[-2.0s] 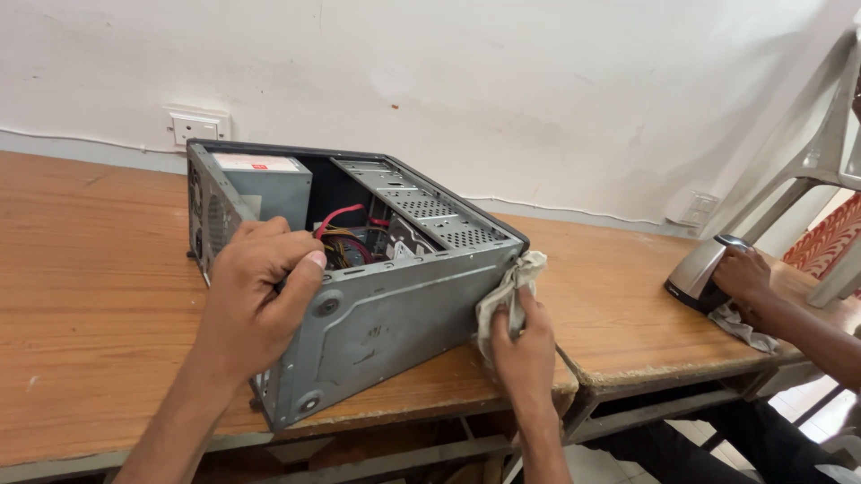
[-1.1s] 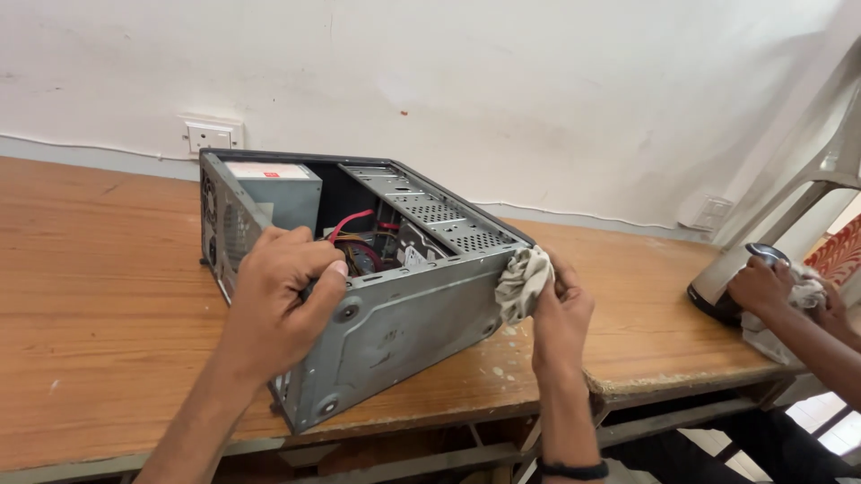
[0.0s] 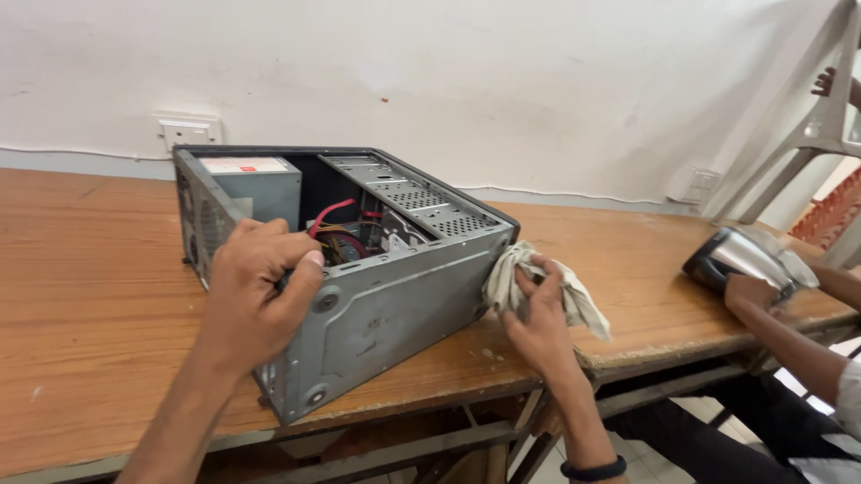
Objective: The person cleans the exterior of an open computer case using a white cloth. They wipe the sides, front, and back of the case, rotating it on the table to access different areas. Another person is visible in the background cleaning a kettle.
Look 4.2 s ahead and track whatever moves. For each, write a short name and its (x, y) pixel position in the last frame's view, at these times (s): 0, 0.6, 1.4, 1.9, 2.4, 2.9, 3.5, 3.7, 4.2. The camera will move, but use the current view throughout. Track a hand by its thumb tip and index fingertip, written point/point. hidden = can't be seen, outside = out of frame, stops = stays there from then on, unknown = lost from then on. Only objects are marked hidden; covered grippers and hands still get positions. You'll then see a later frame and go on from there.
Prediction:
white cloth: (535, 282) (531, 309) (522, 281) (518, 280) (514, 297) (514, 270) (517, 287) (513, 273) (515, 267)
right hand: (509, 310)/(536, 258) (495, 325)/(515, 289) (507, 298)/(546, 258) (493, 300)/(539, 257) (492, 317)/(524, 263) (506, 291)/(545, 240) (492, 317)/(532, 241) (493, 299)/(554, 233) (498, 285)/(552, 238)

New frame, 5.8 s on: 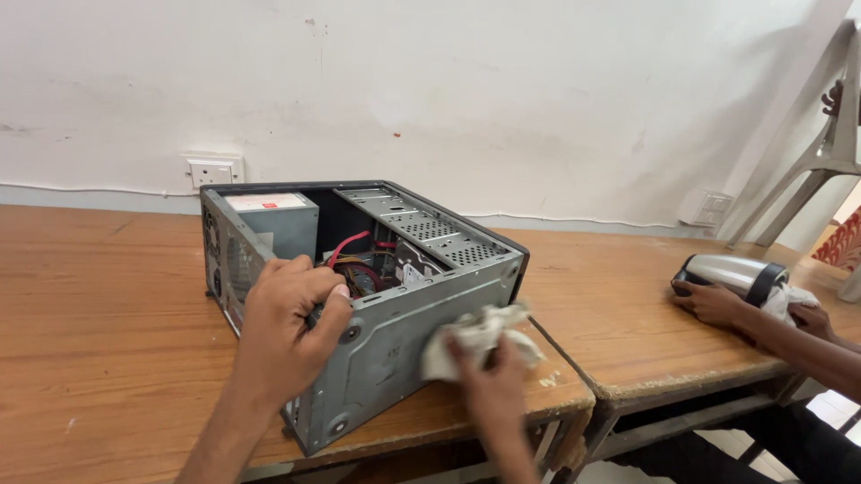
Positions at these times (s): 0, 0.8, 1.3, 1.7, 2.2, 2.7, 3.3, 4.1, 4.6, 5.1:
white cloth: (478, 336) (448, 286) (480, 269) (516, 265) (485, 328) (381, 371) (398, 332) (427, 314) (429, 302) (406, 305)
open gray computer case: (366, 298) (359, 291) (352, 286) (347, 286) (354, 292) (376, 290) (388, 295) (392, 287) (408, 281) (405, 273)
left hand: (344, 291)/(325, 314) (340, 283)/(329, 302) (335, 280)/(324, 300) (334, 279)/(318, 304) (345, 283)/(326, 308) (355, 284)/(342, 303) (357, 293)/(349, 303) (344, 286)/(346, 300) (345, 270)/(351, 304) (346, 273)/(345, 299)
right hand: (445, 341)/(462, 331) (547, 267)/(563, 239) (705, 273)/(704, 271) (698, 264)/(691, 265) (482, 311)/(488, 316) (300, 409)/(379, 363) (342, 352)/(421, 311) (374, 325)/(447, 288) (367, 331)/(438, 280) (317, 367)/(392, 298)

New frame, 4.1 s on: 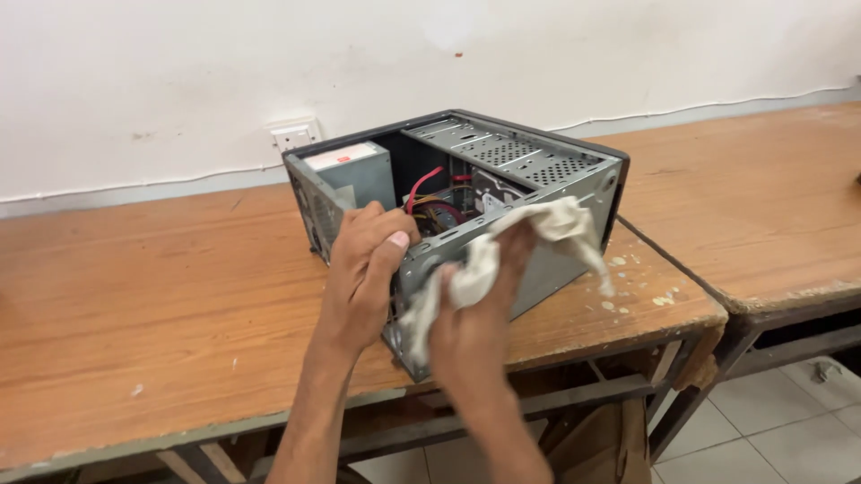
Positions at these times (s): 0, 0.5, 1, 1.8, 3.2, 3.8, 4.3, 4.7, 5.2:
white cloth: (498, 251) (498, 239) (475, 245) (534, 219) (592, 156) (569, 174) (448, 286) (474, 275) (474, 223)
open gray computer case: (455, 229) (471, 219) (464, 212) (457, 212) (441, 219) (422, 217) (448, 218) (435, 225) (429, 208)
left hand: (404, 235)/(410, 249) (400, 219)/(417, 252) (401, 223)/(408, 248) (380, 231)/(408, 227) (369, 225)/(396, 223) (341, 220)/(399, 228) (354, 229)/(380, 213) (355, 234)/(381, 217) (358, 213)/(377, 203)
right hand: (443, 270)/(517, 220) (437, 276)/(506, 213) (397, 315)/(459, 240) (502, 252)/(530, 193) (589, 143)/(619, 137) (511, 112)/(540, 100) (374, 179)/(358, 168) (391, 216)/(413, 241) (432, 59)/(486, 119)

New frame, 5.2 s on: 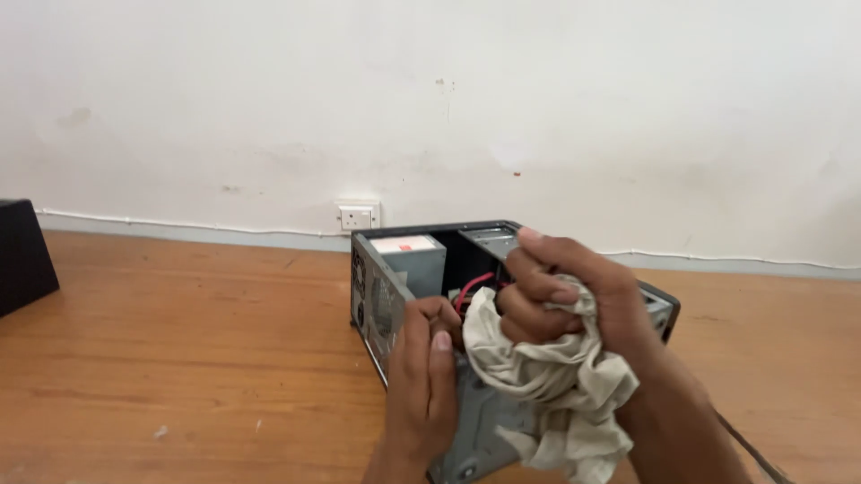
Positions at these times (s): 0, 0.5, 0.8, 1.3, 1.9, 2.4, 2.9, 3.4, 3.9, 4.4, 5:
white cloth: (552, 370) (459, 417) (474, 434) (458, 381) (521, 372) (552, 349) (597, 334) (662, 303) (673, 322) (657, 340) (623, 379)
open gray computer case: (500, 336) (512, 334) (527, 341) (513, 341) (528, 348) (519, 341) (520, 340) (527, 334) (540, 327) (536, 349) (553, 353)
left hand: (437, 328)/(452, 319) (437, 329)/(444, 292) (445, 340)/(453, 303) (430, 341)/(425, 289) (443, 353)/(434, 316) (437, 341)/(442, 307) (442, 344)/(447, 317) (470, 329)/(480, 319) (486, 320)/(501, 329) (488, 338)/(505, 357) (499, 349)/(521, 359)
right hand: (535, 221)/(577, 281) (442, 318)/(440, 280) (464, 335)/(451, 299) (424, 262)/(443, 280) (508, 319)/(506, 315) (469, 328)/(471, 288) (619, 301)/(628, 264) (692, 292)/(677, 284) (725, 297)/(725, 286) unknown

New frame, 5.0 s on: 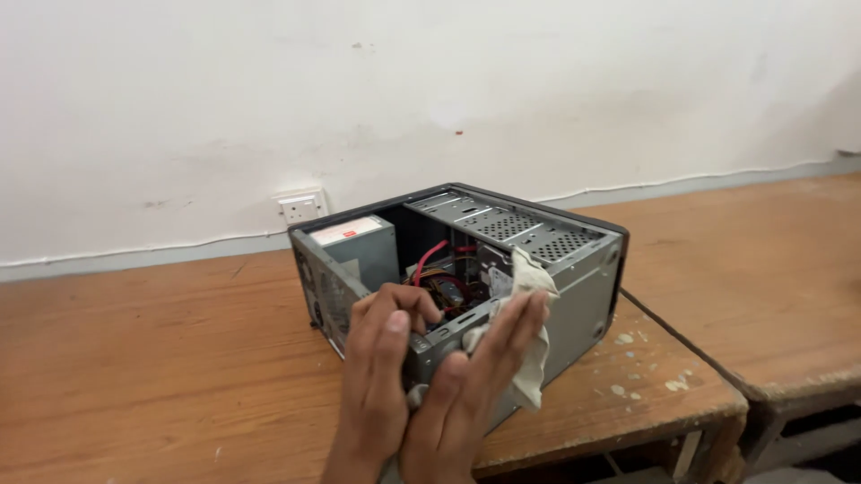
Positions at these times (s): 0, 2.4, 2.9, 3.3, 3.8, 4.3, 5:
white cloth: (522, 316) (483, 379) (483, 378) (483, 377) (484, 376) (521, 318) (541, 317)
open gray computer case: (455, 307) (442, 315) (433, 303) (427, 313) (436, 323) (457, 318) (459, 316)
left hand: (397, 316)/(428, 320) (396, 314)/(417, 320) (335, 306)/(355, 327) (332, 319)/(348, 341) (338, 326)/(357, 339) (346, 332)/(367, 351) (347, 330)/(369, 344)
right hand: (472, 343)/(536, 293) (459, 386)/(503, 358) unknown

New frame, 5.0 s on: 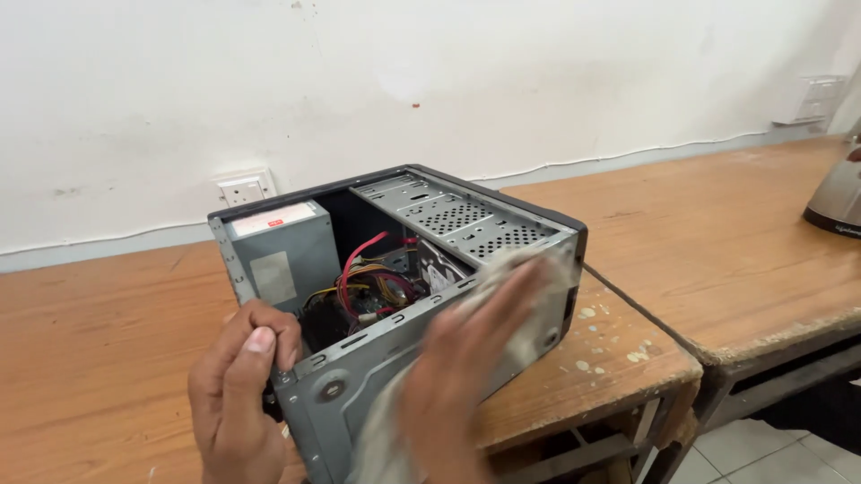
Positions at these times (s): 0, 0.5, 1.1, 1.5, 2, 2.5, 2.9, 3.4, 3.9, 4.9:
white cloth: (491, 302) (502, 327) (544, 300) (561, 296) (416, 462) (487, 424) (500, 419) (496, 464) (548, 300) (378, 422)
open gray computer case: (397, 309) (383, 319) (388, 319) (378, 323) (374, 327) (367, 333) (366, 339) (363, 348) (358, 346) (372, 336)
left hand: (259, 338)/(291, 351) (268, 358)/(291, 370) (264, 365)/(282, 377) (260, 362)/(282, 371) (251, 357)/(275, 379) (251, 358)/(272, 382) (250, 359)/(273, 384) (252, 364)/(273, 385) (244, 362)/(267, 384) (263, 360)/(286, 377)
right hand: (484, 332)/(545, 295) (579, 218)/(613, 207) (527, 298)/(563, 278) (520, 304)/(559, 277) (468, 468)/(497, 462) (542, 327)/(611, 296) (528, 312)/(530, 306) (510, 461)/(502, 387) (536, 317)/(590, 271) (299, 471)/(308, 429)

